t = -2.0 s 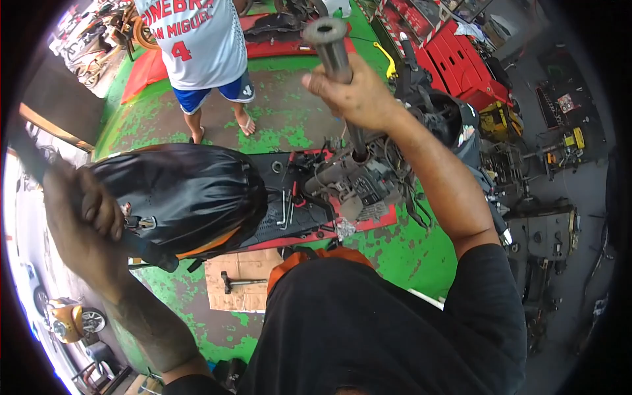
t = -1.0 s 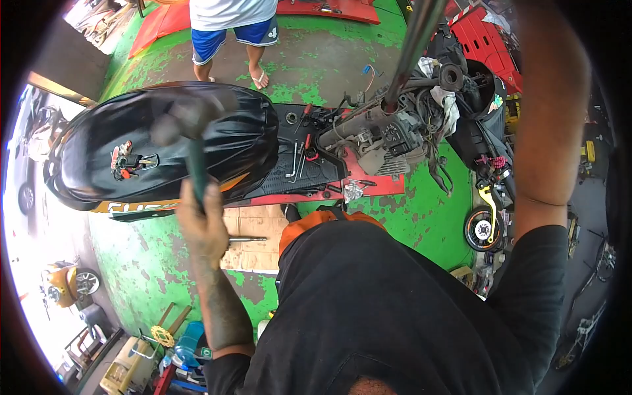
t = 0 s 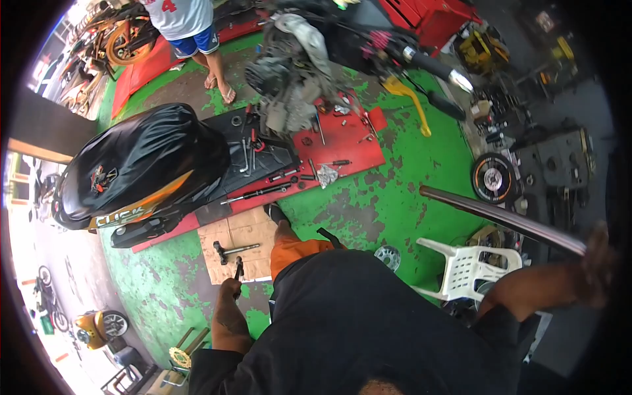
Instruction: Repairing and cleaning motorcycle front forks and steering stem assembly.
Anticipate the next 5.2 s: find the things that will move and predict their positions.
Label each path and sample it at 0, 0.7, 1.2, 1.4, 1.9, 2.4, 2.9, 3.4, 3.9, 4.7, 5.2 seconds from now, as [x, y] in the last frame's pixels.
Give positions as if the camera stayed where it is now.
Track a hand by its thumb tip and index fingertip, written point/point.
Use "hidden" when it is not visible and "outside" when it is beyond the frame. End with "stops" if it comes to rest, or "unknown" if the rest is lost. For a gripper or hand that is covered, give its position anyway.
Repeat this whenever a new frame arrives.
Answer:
dark-handled hammer: [238, 272] [301, 308] [287, 345] [282, 343] [231, 280] [210, 191] [221, 195] [197, 223] stops
long chrome fork tube: [513, 222] [412, 252] [361, 255] [375, 260] [369, 248] [327, 220] [299, 220] [273, 219] [311, 224] [355, 195] [314, 197]
stained white rag: [327, 176] [327, 176] [327, 176] [327, 176] [327, 176] [327, 176] [327, 176] [327, 176] [327, 176] [303, 202] [310, 195]
left hand: [242, 282]/[239, 290] [272, 301]/[269, 312] [277, 326]/[274, 337] [278, 326]/[275, 336] [258, 285]/[256, 286] [249, 215]/[245, 208] [246, 210]/[238, 213] [238, 212]/[231, 216] [316, 247]/[316, 251] [300, 205]/[295, 195] [315, 204]/[307, 198]

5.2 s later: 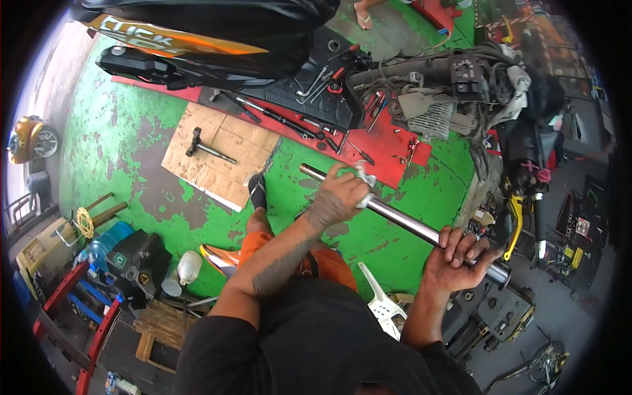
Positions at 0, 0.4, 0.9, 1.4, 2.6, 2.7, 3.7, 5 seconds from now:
long chrome fork tube: [405, 221] [419, 253] [420, 315] [442, 307] [482, 301] [482, 301] [480, 341] [464, 305]
stained white rag: [362, 188] [342, 175] [338, 172] [338, 168] [312, 119] [362, 151] [396, 193] [376, 197]
left hand: [365, 202]/[366, 193] [348, 181]/[349, 170] [346, 181]/[346, 169] [345, 181]/[346, 163] [293, 78]/[327, 96] [354, 135]/[372, 130] [467, 240]/[450, 225] [374, 172]/[403, 185]
right hand: [499, 253]/[470, 259] [517, 310]/[481, 323] outside unknown

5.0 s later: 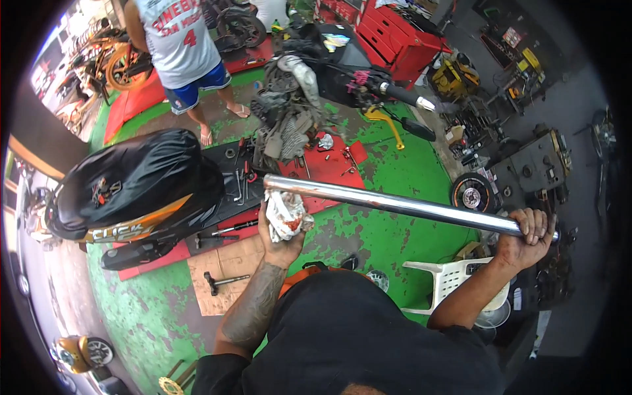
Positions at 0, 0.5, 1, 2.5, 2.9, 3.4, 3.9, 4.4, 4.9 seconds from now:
long chrome fork tube: [415, 207] [511, 223] [527, 189] [502, 96] [481, 66] [439, 44] [408, 44] [409, 57] [372, 77]
stained white rag: [286, 214] [397, 184] [474, 171] [455, 99] [432, 89] [407, 30] outside [387, 38] [347, 85]
left hand: [261, 205]/[285, 195] [381, 176]/[393, 172] [473, 183]/[486, 176] [453, 102]/[450, 93] [429, 90]/[430, 83] [401, 26]/[405, 23] outside [384, 38]/[383, 37] [347, 85]/[345, 86]
right hand: [554, 215]/[543, 238] [569, 256]/[560, 268] [555, 213]/[549, 219] [522, 105]/[521, 109] [501, 72]/[497, 74] [459, 63]/[453, 67] [423, 63]/[424, 68] [422, 72]/[425, 76] [390, 89]/[394, 93]

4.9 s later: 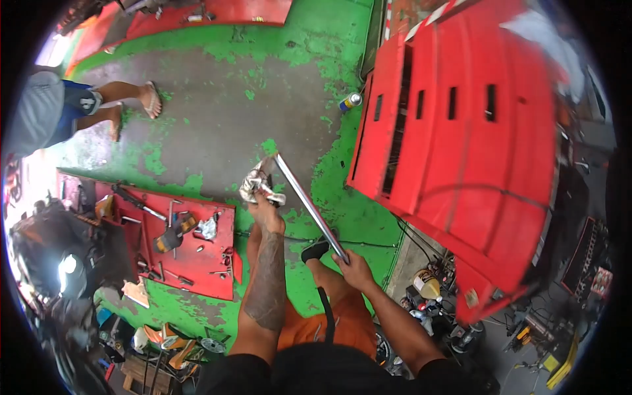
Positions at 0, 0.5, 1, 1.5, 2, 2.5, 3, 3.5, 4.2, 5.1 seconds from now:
long chrome fork tube: [314, 212] [353, 149] [373, 125] [375, 124] [381, 141] [366, 134] [366, 134] hidden hidden hidden
stained white rag: [260, 184] [264, 185] [271, 172] [267, 168] [288, 164] [291, 168] [228, 273] [215, 356] outside [142, 389]
red tool cabinet drawer: [379, 114] [348, 116] [373, 119] [369, 129] [376, 133] stops
left hand: [256, 187]/[258, 183] [261, 188]/[260, 185] [266, 175]/[266, 173] [262, 172]/[264, 172] [283, 166]/[282, 165] [287, 178]/[287, 176] [231, 283]/[230, 280] [224, 365]/[219, 362] outside [138, 389]/[131, 380]
right hand: [334, 254]/[341, 259] [352, 155]/[350, 168] [370, 140]/[379, 144] [377, 138]/[383, 140] [378, 149]/[388, 153] [362, 195]/[365, 183] [380, 190]/[384, 183] [236, 295]/[233, 284] outside/[193, 391] [133, 385]/[130, 381]

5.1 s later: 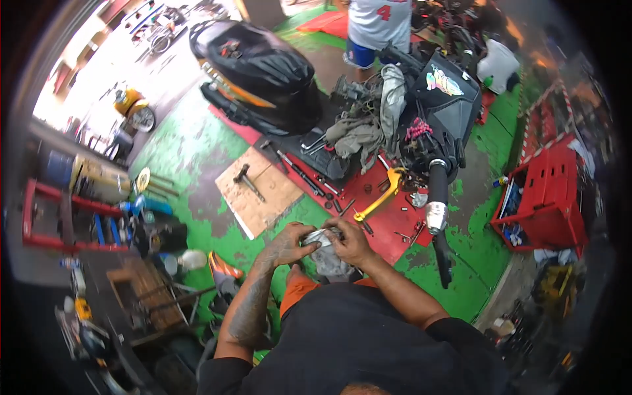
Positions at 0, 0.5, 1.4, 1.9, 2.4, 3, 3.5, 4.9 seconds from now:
stained white rag: [327, 251] [274, 133] [363, 97] [355, 96] [363, 100] [364, 91] [358, 94] [347, 99]
left hand: [319, 246]/[318, 230] [260, 135]/[277, 122] [370, 95]/[374, 93] [357, 92]/[359, 92] [364, 99]/[371, 103] [356, 93]/[369, 89] [355, 93]/[363, 92] [364, 94]/[365, 89]
right hand: [327, 233]/[326, 226] [354, 240]/[358, 238] [319, 285]/[322, 284] [326, 264]/[329, 261] [318, 281]/[322, 278] [313, 266]/[315, 263] [311, 269]/[315, 267] [315, 266]/[317, 262]

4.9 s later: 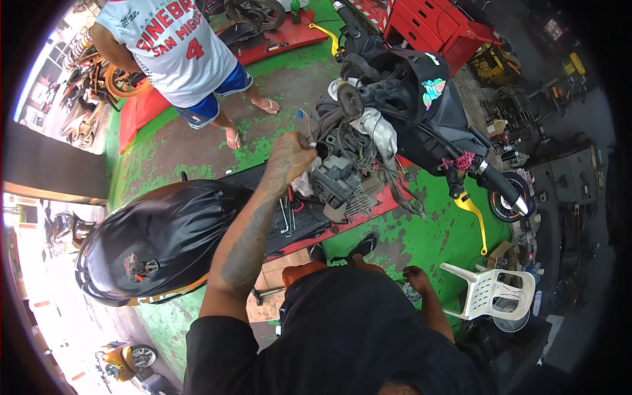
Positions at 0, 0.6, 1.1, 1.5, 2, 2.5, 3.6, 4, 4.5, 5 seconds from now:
stained white rag: [303, 176] [309, 167] [307, 180] [320, 165] [310, 138] [315, 158] [301, 181] [300, 162] [300, 168] [289, 182]
left hand: [311, 153]/[302, 147] [313, 158]/[313, 151] [326, 154]/[325, 141] [322, 160]/[330, 147] [309, 153]/[313, 143] [306, 165]/[312, 159] [311, 159]/[310, 156] [303, 148]/[307, 138] [303, 152]/[299, 148] [283, 165]/[284, 159]
right hand: [405, 274]/[402, 270] [405, 279]/[402, 275] [411, 281]/[408, 276] [408, 272]/[406, 269] [416, 279]/[413, 276] [414, 280]/[410, 277] [407, 283]/[405, 279] [404, 294]/[400, 291] [397, 287]/[395, 284] [396, 288]/[394, 286]

